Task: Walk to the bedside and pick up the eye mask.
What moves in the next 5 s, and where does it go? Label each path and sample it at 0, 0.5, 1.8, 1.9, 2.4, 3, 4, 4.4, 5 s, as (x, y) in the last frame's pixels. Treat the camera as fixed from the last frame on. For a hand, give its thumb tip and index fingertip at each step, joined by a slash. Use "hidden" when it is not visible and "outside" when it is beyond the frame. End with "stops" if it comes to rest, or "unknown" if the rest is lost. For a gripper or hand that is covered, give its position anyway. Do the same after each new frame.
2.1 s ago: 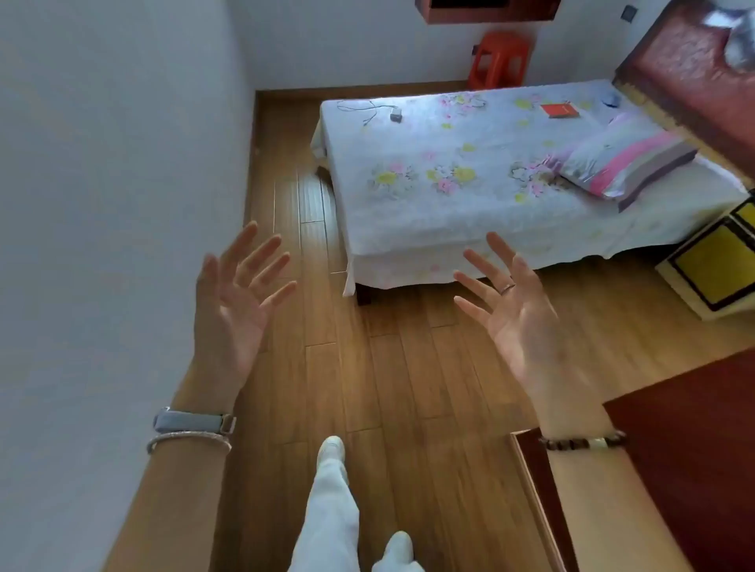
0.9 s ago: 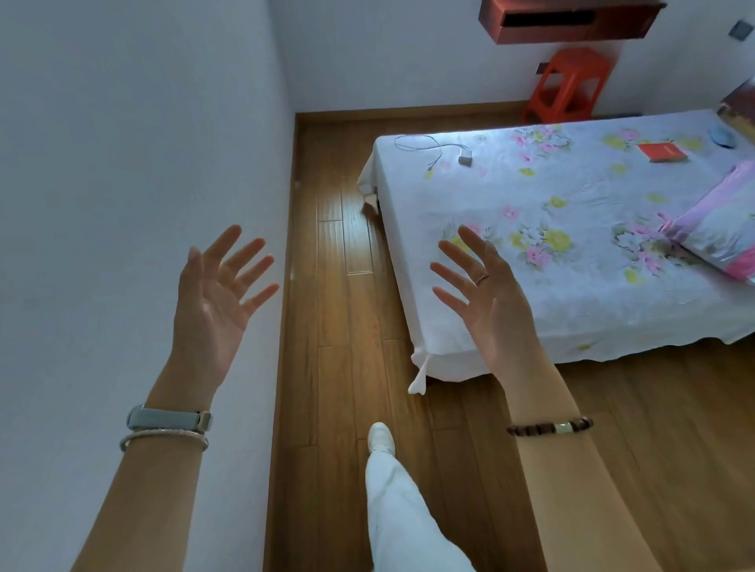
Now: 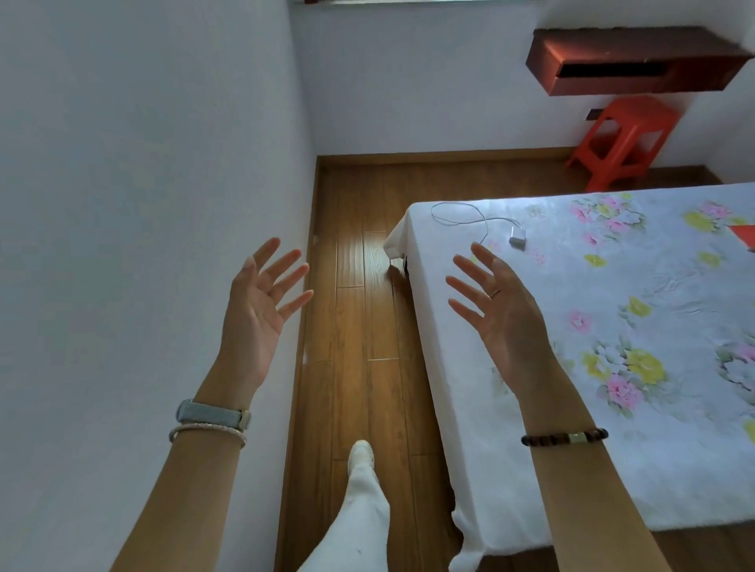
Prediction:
left hand: (252, 262)/(279, 240) (281, 134)/(300, 132) outside/(332, 3) outside outside outside outside outside outside
right hand: (493, 262)/(471, 243) (452, 145)/(435, 137) (433, 12)/(425, 13) (432, 7)/(426, 7) outside/(459, 2) outside (650, 1)/(657, 6) (716, 14)/(721, 18) outside

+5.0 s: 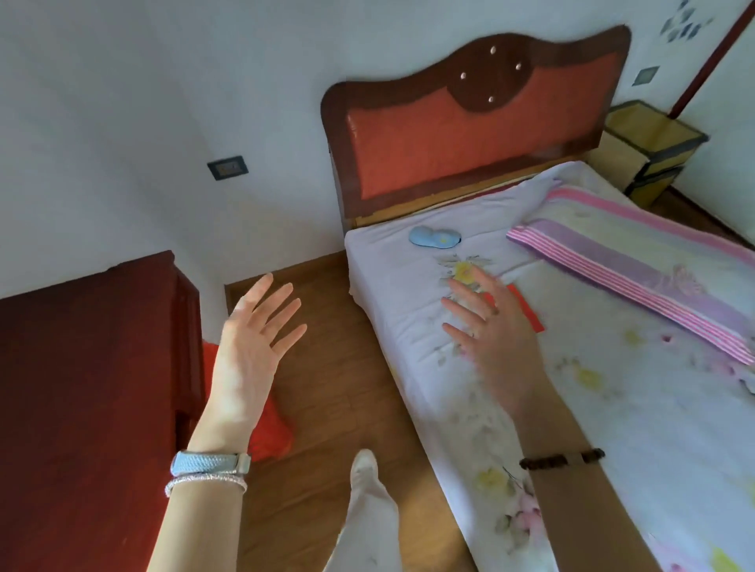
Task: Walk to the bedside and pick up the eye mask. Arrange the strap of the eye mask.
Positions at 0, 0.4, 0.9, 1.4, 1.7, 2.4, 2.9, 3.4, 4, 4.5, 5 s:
light blue eye mask with black backing: (434, 237) (434, 237) (434, 237) (434, 237) (434, 237) (431, 237) (436, 221) (458, 134) (462, 97) (457, 116) (454, 121)
left hand: (245, 300)/(272, 277) (287, 175)/(309, 171) (358, 146)/(371, 151) (402, 154)/(409, 160) (415, 173)/(418, 182) (409, 229)/(411, 229) (417, 218)/(420, 216) (435, 145)/(437, 146) (458, 102)/(461, 112) (453, 113)/(462, 120) (455, 117)/(459, 130)
right hand: (488, 288)/(467, 268) (462, 193)/(446, 181) (470, 156)/(458, 154) (481, 173)/(475, 175) (476, 187)/(474, 191) (457, 233)/(455, 236) (454, 219)/(454, 219) (477, 119)/(476, 120) (486, 67)/(485, 64) (453, 116)/(454, 105) (446, 119)/(449, 112)

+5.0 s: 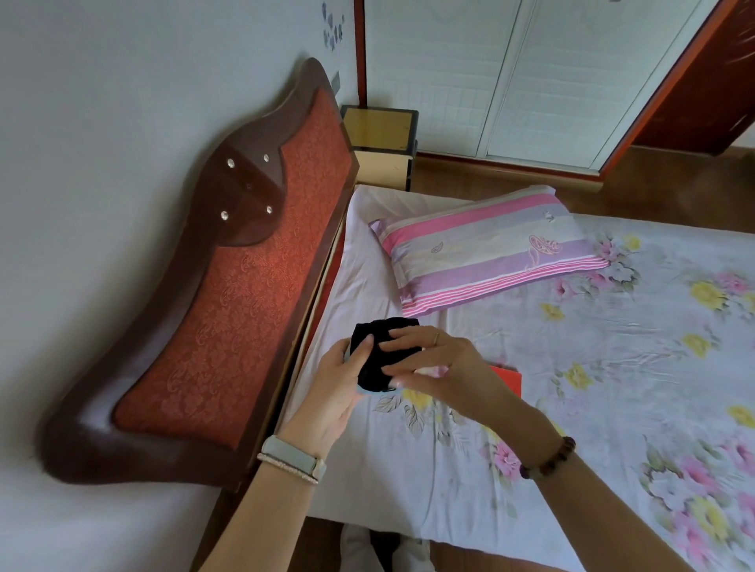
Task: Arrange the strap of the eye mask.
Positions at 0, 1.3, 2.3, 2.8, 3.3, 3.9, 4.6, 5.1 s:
light blue eye mask with black backing: (382, 353) (395, 387) (364, 339) (364, 327) (382, 339) (375, 338) (388, 363) (386, 368)
left hand: (369, 340)/(377, 341) (386, 356)/(397, 371) (355, 356)/(347, 340) (357, 343)/(337, 330) (378, 348)/(369, 314) (373, 352)/(368, 325) (370, 367)/(391, 361) (362, 371)/(391, 363)
right hand: (395, 378)/(385, 363) (407, 355)/(402, 352) (461, 316)/(460, 310) (422, 339)/(427, 316) (396, 346)/(414, 312) (391, 347)/(413, 322) (414, 328)/(396, 318) (416, 324)/(392, 311)

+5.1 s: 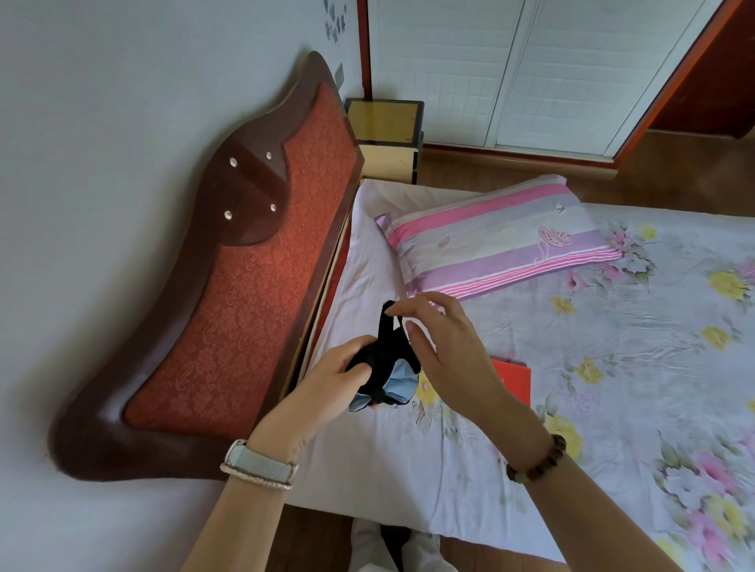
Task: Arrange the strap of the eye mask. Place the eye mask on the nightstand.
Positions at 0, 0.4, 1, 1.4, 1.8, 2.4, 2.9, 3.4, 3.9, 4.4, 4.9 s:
light blue eye mask with black backing: (386, 369) (376, 353) (375, 337) (410, 339) (464, 347) (587, 418) outside outside outside hidden hidden
left hand: (362, 371)/(391, 364) (357, 367)/(376, 344) (370, 348)/(368, 322) (410, 359)/(397, 323) (458, 346)/(447, 325) (576, 395)/(589, 385) outside outside outside unknown
right hand: (416, 324)/(391, 311) (416, 327)/(401, 326) (397, 359)/(401, 351) (447, 340)/(430, 320) (503, 336)/(485, 320) (616, 441)/(617, 414) outside outside unknown

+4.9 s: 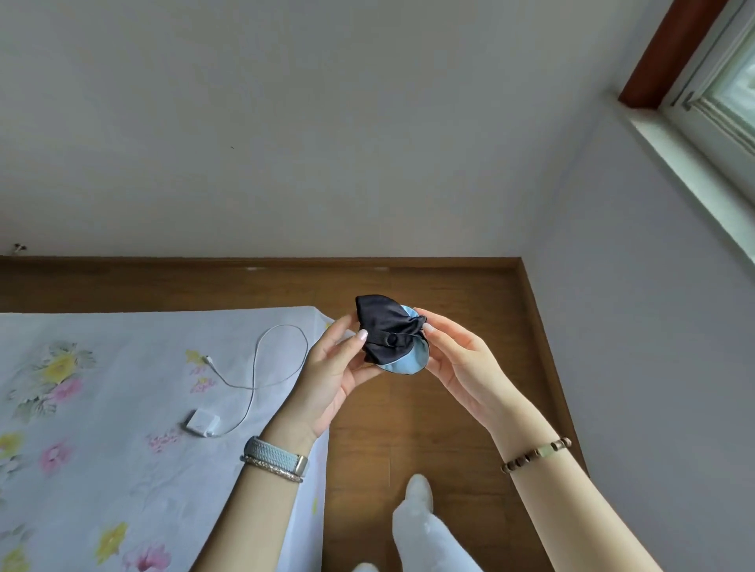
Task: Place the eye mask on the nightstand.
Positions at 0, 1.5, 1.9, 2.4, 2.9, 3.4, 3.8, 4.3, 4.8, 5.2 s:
light blue eye mask with black backing: (392, 334) (272, 113) (220, 105) (123, 118) (4, 121) outside outside outside outside outside
left hand: (368, 332)/(377, 309) (260, 109)/(256, 114) (212, 107)/(206, 109) (113, 121)/(103, 120) outside outside outside outside outside outside
right hand: (426, 326)/(410, 313) (286, 104)/(276, 107) (229, 92)/(218, 95) (130, 109)/(116, 109) (10, 104)/outside outside outside outside outside outside

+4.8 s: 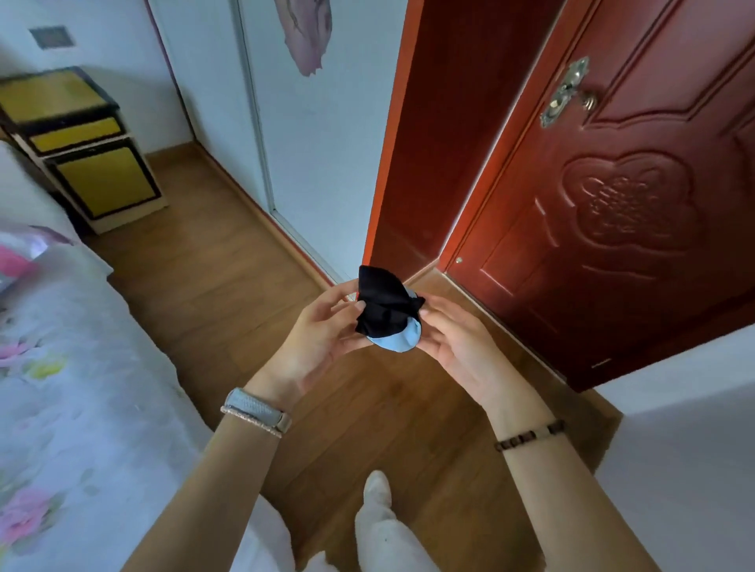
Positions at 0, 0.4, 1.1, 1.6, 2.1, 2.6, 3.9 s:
light blue eye mask with black backing: (388, 309) (311, 232) (153, 113) (108, 65) (56, 34) outside (18, 85)
left hand: (360, 307)/(373, 289) (287, 234)/(287, 217) (128, 113)/(127, 105) (86, 63)/(84, 62) (37, 38)/(43, 45) outside (4, 85)/(9, 90)
right hand: (420, 312)/(407, 298) (335, 228)/(321, 216) (176, 105)/(158, 100) (130, 55)/(117, 54) (75, 24)/(57, 15) outside (31, 74)/(33, 84)

